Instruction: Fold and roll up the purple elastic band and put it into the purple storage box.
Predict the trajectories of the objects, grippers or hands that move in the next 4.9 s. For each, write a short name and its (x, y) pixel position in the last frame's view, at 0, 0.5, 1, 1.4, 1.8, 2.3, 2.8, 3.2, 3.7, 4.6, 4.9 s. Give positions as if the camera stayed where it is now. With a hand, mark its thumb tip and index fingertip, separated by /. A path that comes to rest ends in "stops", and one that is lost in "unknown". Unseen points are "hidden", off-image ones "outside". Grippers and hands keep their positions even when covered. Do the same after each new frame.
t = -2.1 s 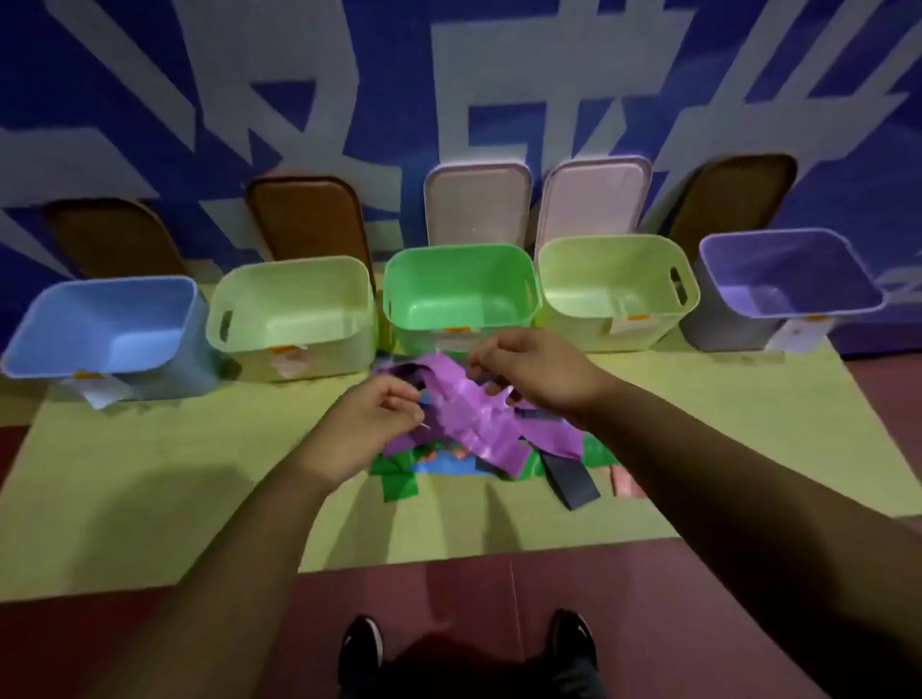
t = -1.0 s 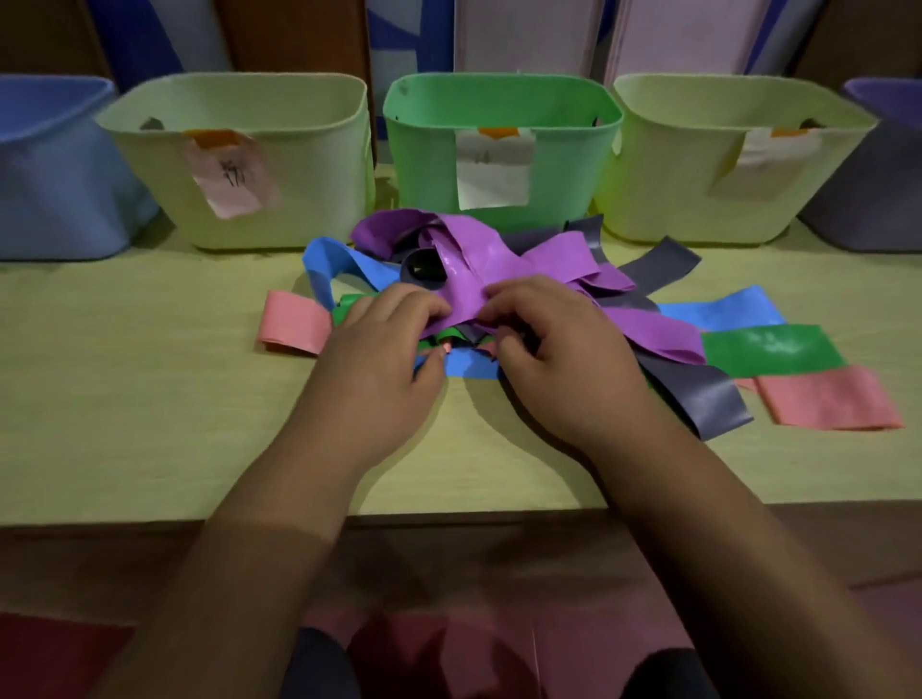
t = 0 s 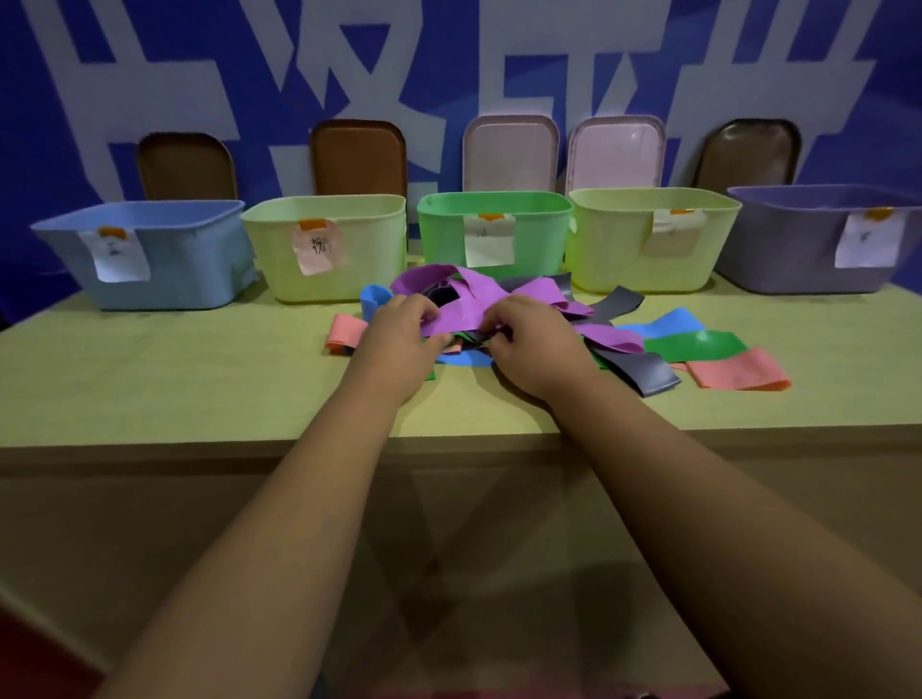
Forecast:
purple elastic band: (475, 291) (475, 291) (489, 299) (483, 276) (517, 319) (537, 506) (509, 545) (503, 601) (498, 577) (482, 577) (482, 570)
left hand: (449, 333)/(436, 312) (450, 329)/(439, 293) (436, 327)/(433, 295) (446, 332)/(438, 304) (479, 319)/(476, 260) (503, 530)/(552, 496) (462, 554)/(473, 533) (466, 539)/(474, 535) (470, 556)/(474, 553) (431, 558)/(447, 562) (446, 556)/(454, 546)
right hand: (498, 335)/(484, 333) (498, 329)/(496, 318) (534, 315)/(540, 306) (540, 274)/(528, 269) (564, 312)/(555, 300) (588, 461)/(532, 500) (521, 529)/(507, 526) (504, 558)/(501, 568) (512, 551)/(516, 561) (512, 560)/(513, 569) (517, 562)/(521, 570)

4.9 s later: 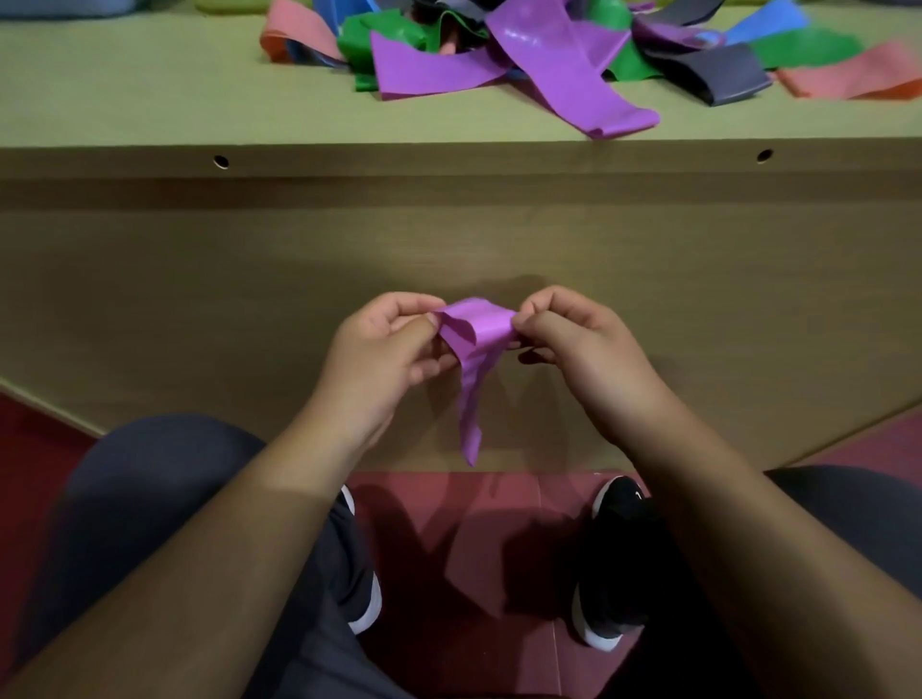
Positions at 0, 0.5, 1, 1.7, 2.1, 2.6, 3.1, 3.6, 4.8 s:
purple elastic band: (475, 346) (494, 357) (496, 366) (500, 354) (479, 350) (488, 353) (494, 366) (497, 390) (532, 415)
left hand: (434, 322)/(443, 312) (451, 336)/(481, 319) (480, 353)/(486, 336) (473, 332)/(465, 328) (436, 325)/(430, 323) (449, 319)/(438, 315) (459, 328)/(445, 341) (463, 346)/(449, 363) (488, 363)/(491, 372)
right hand: (516, 323)/(520, 329) (516, 327)/(520, 334) (512, 327)/(514, 343) (523, 324)/(527, 333) (539, 320)/(541, 323) (555, 317)/(556, 327) (551, 327)/(549, 334) (550, 352)/(554, 364) (523, 360)/(521, 370)

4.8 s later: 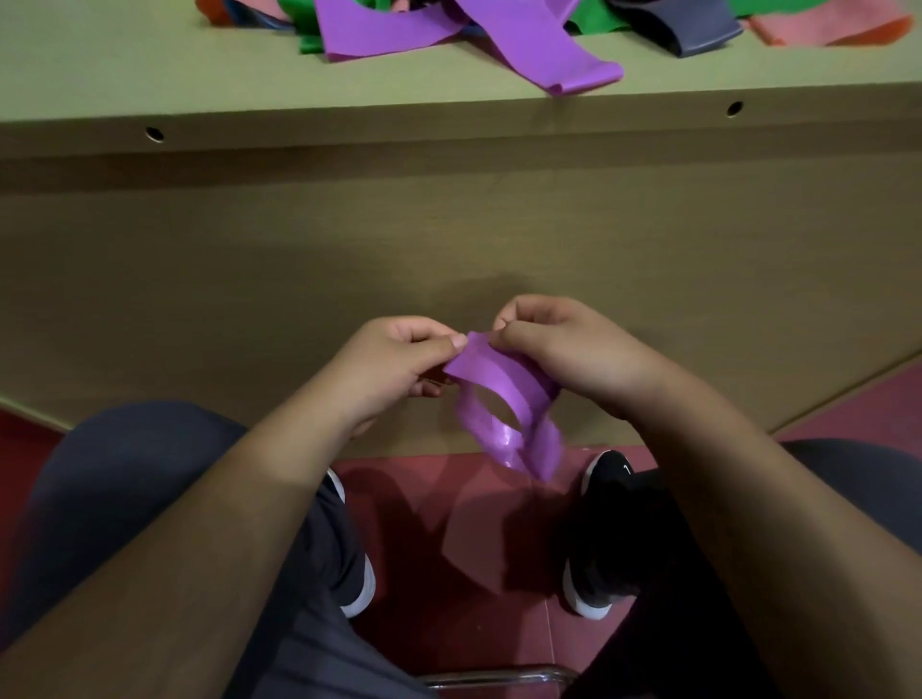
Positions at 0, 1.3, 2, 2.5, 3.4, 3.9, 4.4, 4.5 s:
purple elastic band: (507, 392) (485, 368) (595, 285) (612, 292) (557, 295) (576, 267) (623, 243) (631, 230)
purple elastic band: (536, 40) (536, 40) (540, 18) outside (494, 164) (523, 194) (566, 241) (578, 251)
purple elastic band: (389, 29) (389, 29) (389, 29) (389, 29) (471, 82) (522, 75) (540, 150) (539, 133)
left hand: (461, 342)/(465, 351) (478, 264)/(487, 265) (565, 101)/(570, 51) (449, 36)/(464, 22) (462, 193)/(483, 191) (538, 59)/outside (565, 25)/(593, 3) outside
right hand: (496, 337)/(494, 347) (466, 328)/(469, 296) (605, 210)/(594, 214) (622, 210)/(613, 205) (579, 202)/(563, 157) (594, 185)/(585, 134) (625, 188)/(622, 137) (626, 188)/(622, 140)

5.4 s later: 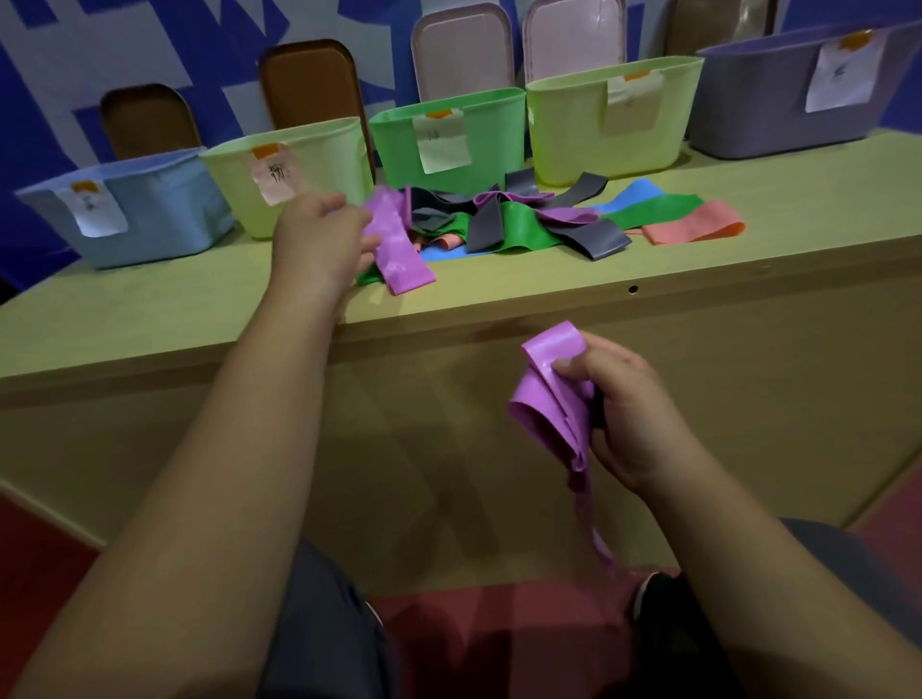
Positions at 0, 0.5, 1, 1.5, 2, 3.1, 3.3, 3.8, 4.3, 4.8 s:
purple elastic band: (568, 389) (534, 441) (497, 469) (511, 455) (521, 447) (525, 499) (518, 510) (512, 505) (545, 497) (526, 490)
purple elastic band: (540, 411) (485, 442) (427, 439) (474, 459) (451, 466) (485, 511) (477, 513) (480, 507) (491, 483) (491, 490)
left hand: (361, 218)/(350, 202) (462, 404)/(477, 379) (408, 408)/(416, 394) (450, 461)/(454, 428) (448, 435)/(451, 438) (486, 443)/(484, 437) (482, 441)/(479, 436) (481, 448)/(478, 441) (439, 453)/(452, 434) (470, 428)/(461, 438)
right hand: (561, 374)/(537, 356) (520, 386)/(504, 381) (484, 423)/(465, 419) (493, 410)/(472, 421) (535, 406)/(517, 407) (503, 436)/(493, 452) (501, 445)/(483, 455) (506, 461)/(479, 466) (535, 439)/(523, 447) (527, 436)/(504, 424)

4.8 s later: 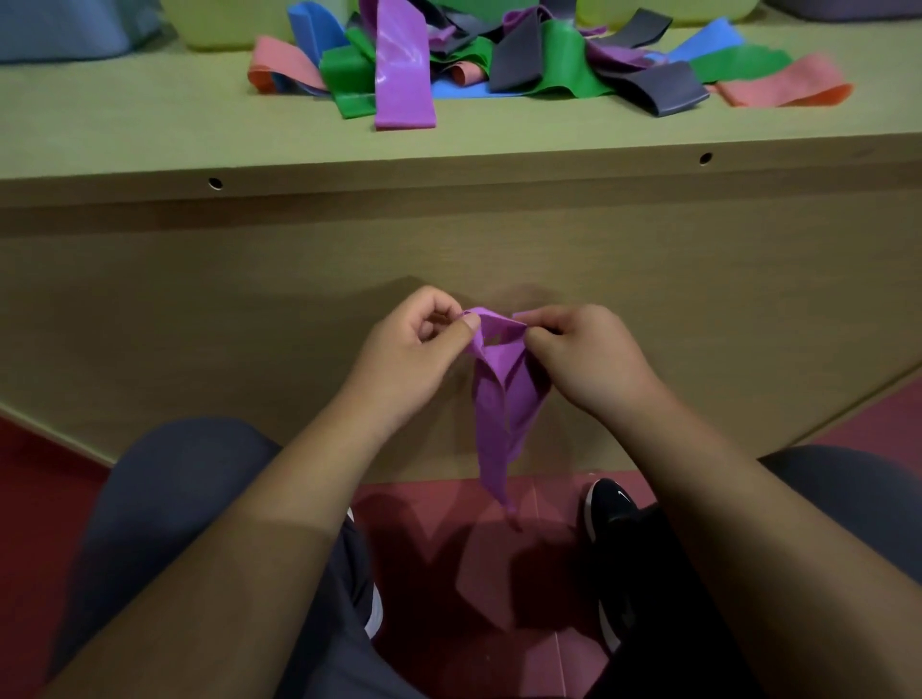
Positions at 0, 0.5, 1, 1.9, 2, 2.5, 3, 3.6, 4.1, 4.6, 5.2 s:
purple elastic band: (529, 392) (544, 395) (532, 401) (544, 389) (550, 391) (518, 399) (478, 417) (486, 408) (448, 408) (514, 453) (548, 439)
purple elastic band: (493, 389) (493, 359) (492, 350) (473, 374) (469, 368) (438, 390) (437, 383) (371, 416) (398, 403) (425, 428) (439, 415)
left hand: (477, 318)/(464, 330) (485, 342)/(461, 309) (481, 363)/(475, 318) (477, 357)/(456, 363) (467, 364)/(441, 370) (452, 333)/(474, 315) (431, 334)/(465, 308) (409, 357)/(450, 353) (421, 349)/(447, 335) (439, 375)/(420, 421) (426, 360)/(413, 389)
right hand: (537, 334)/(510, 319) (550, 326)/(538, 347) (539, 317)/(517, 327) (555, 315)/(529, 307) (555, 316)/(532, 313) (529, 357)/(492, 353) (512, 382)/(454, 335) (485, 363)/(456, 352) (451, 393)/(454, 397) (497, 369)/(507, 373) (490, 369)/(502, 376)

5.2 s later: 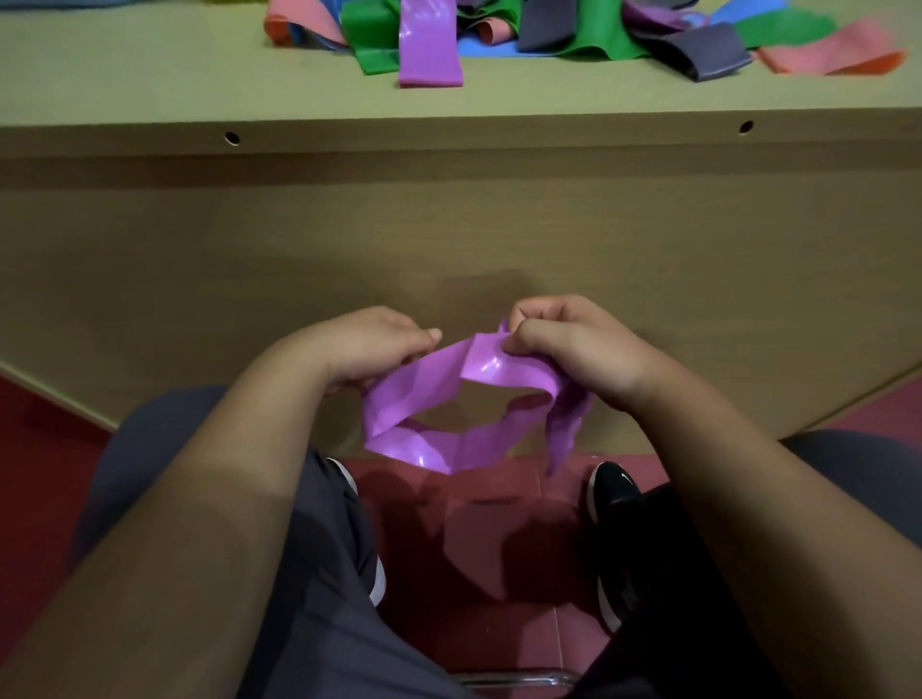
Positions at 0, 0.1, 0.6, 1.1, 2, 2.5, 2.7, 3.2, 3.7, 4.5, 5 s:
purple elastic band: (566, 415) (565, 407) (546, 399) (556, 372) (484, 390) (477, 392) (478, 394) (482, 388) (489, 376) (499, 340) (497, 332)
purple elastic band: (454, 389) (496, 388) (493, 370) (482, 379) (506, 390) (495, 378) (501, 386) (497, 380) (491, 376) (499, 340) (497, 332)
left hand: (441, 333)/(426, 362) (455, 319)/(455, 335) (475, 335)/(479, 336) (459, 330)/(460, 325) (474, 324)/(479, 321) (474, 325)/(479, 324) (470, 327)/(477, 327) (473, 343)/(482, 323) (473, 322)/(484, 302) (481, 296)/(486, 280) (486, 270)/(494, 255)
right hand: (509, 343)/(522, 350) (501, 333)/(519, 340) (493, 335)/(516, 348) (541, 328)/(522, 306) (482, 342)/(492, 335) (480, 337)/(491, 337) (480, 338)/(492, 339) (482, 333)/(486, 319) (487, 321)/(489, 323) (509, 287)/(512, 287) (512, 285)/(511, 289)

